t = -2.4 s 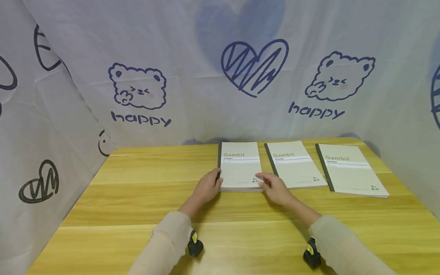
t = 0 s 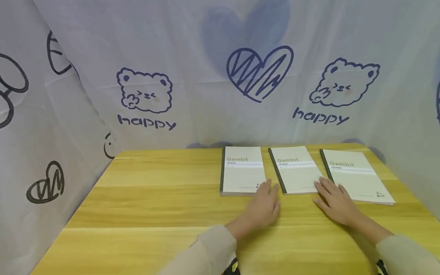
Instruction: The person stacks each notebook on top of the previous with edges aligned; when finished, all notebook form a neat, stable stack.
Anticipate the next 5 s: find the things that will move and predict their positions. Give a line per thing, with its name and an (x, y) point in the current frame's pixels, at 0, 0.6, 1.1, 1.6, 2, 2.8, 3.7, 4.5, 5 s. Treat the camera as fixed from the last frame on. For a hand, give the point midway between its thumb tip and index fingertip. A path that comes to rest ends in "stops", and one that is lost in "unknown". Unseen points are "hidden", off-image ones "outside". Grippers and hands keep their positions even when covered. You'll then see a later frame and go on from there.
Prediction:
white Gambit notebook: (298, 169) (298, 170) (298, 170) (299, 176) (298, 180) (298, 192) (298, 193) (297, 195) (300, 190)
left hand: (274, 189) (294, 196) (290, 197) (288, 203) (286, 209) (284, 226) (277, 205) (280, 204) (285, 194)
right hand: (307, 187) (310, 188) (310, 189) (311, 197) (312, 204) (313, 219) (315, 207) (315, 209) (316, 205)

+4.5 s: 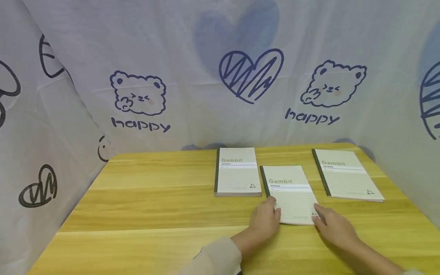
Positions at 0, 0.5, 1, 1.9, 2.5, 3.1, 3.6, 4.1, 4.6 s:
white Gambit notebook: (290, 194) (292, 189) (283, 184) (251, 170) (242, 164) (238, 166) stops
left hand: (273, 203) (277, 193) (266, 190) (231, 178) (224, 175) (221, 175) (219, 179) stops
right hand: (308, 207) (308, 204) (303, 194) (266, 180) (256, 174) (250, 175) (251, 176) stops

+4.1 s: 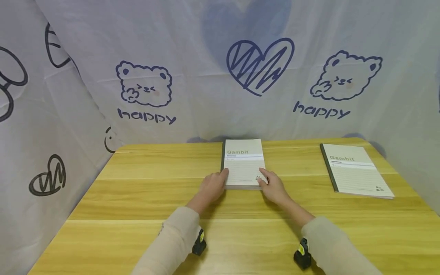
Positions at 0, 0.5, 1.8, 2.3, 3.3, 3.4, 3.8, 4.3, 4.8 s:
white Gambit notebook: (355, 170) (355, 170) (355, 170) (354, 170) (341, 172) (339, 171) (328, 175) (313, 179) (307, 181)
left hand: (223, 175) (222, 174) (283, 182) (302, 194) (310, 196) (312, 198) (308, 199) (300, 201) unknown
right hand: (256, 172) (256, 174) (328, 184) (355, 189) (338, 192) (336, 193) (326, 196) (315, 201) (309, 205)

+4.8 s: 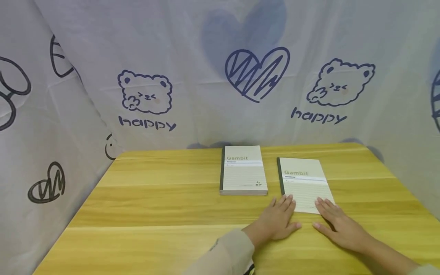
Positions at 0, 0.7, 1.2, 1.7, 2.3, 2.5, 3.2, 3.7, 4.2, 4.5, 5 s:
white Gambit notebook: (305, 185) (300, 189) (301, 190) (301, 189) (300, 189) (301, 189) (301, 189) (295, 183) (283, 169) (271, 165) (253, 162)
right hand: (308, 209) (304, 212) (317, 195) (314, 200) (311, 201) (311, 201) (312, 197) (309, 193) (298, 181) (285, 175) (268, 173)

